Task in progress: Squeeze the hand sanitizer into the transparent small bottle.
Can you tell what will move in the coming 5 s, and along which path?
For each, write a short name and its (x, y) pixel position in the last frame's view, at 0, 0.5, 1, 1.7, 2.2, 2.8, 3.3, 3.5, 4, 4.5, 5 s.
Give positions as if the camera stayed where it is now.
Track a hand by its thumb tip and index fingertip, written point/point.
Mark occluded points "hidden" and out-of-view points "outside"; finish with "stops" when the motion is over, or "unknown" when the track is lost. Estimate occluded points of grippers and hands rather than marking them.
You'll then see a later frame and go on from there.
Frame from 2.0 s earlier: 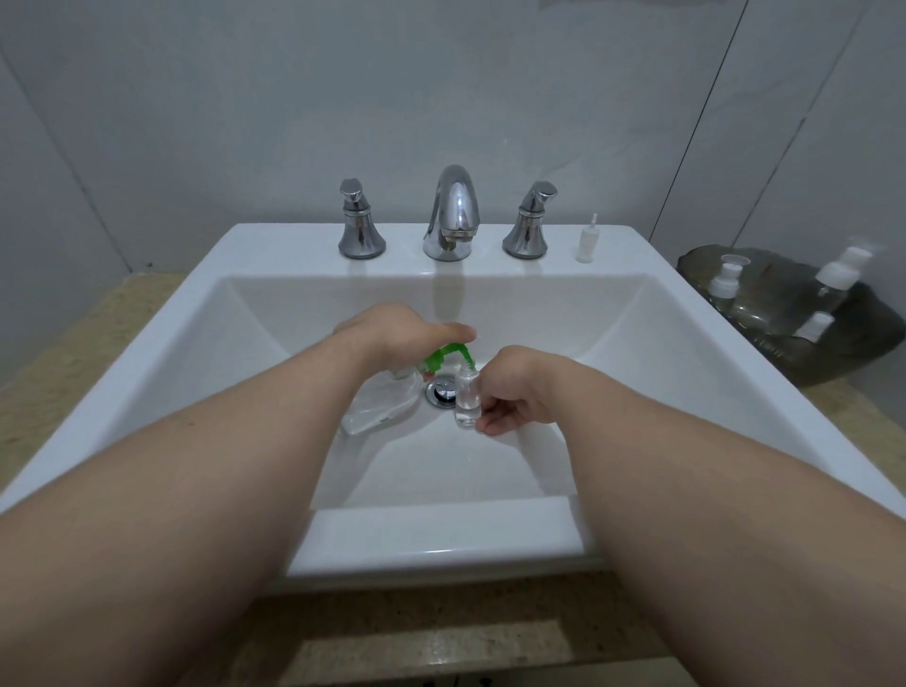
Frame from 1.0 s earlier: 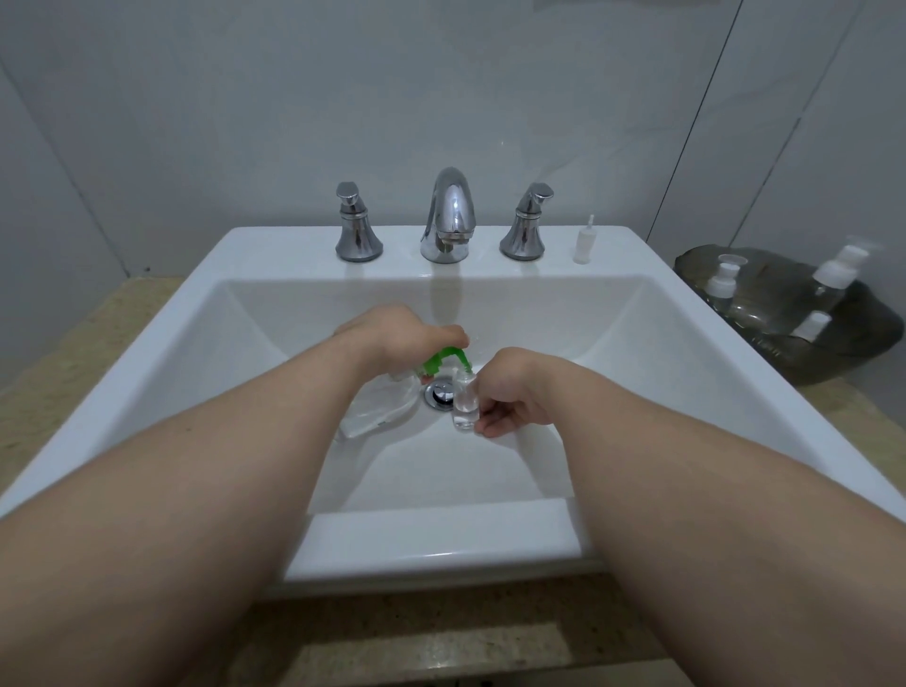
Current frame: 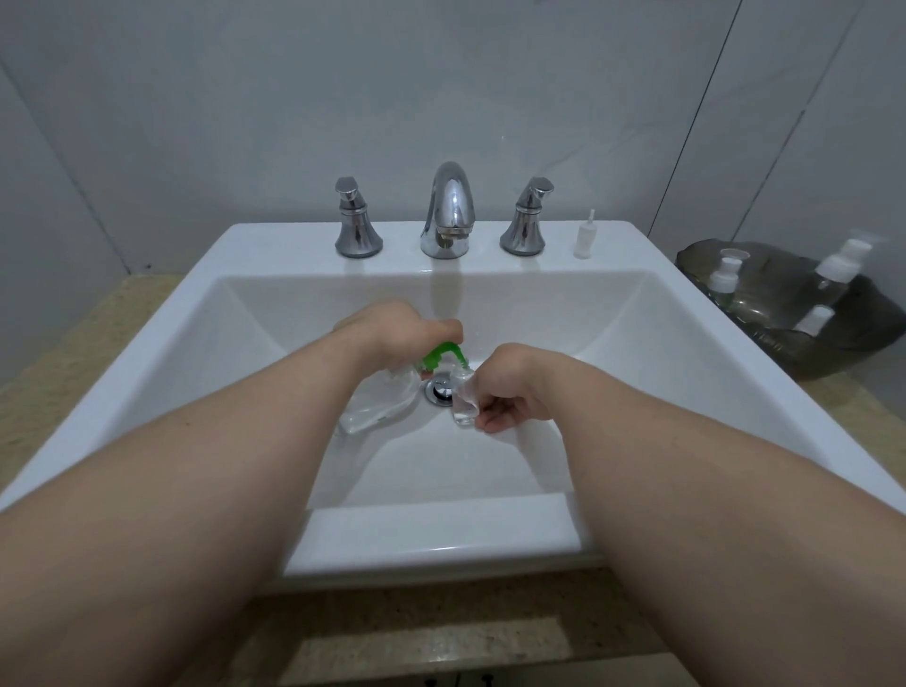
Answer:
right hand: (475, 401)/(470, 408) (495, 403)/(476, 410) (476, 400)/(478, 406) (476, 404)/(472, 409) (487, 416)/(466, 410) (463, 410)/(468, 398) (467, 427)/(464, 406) stops

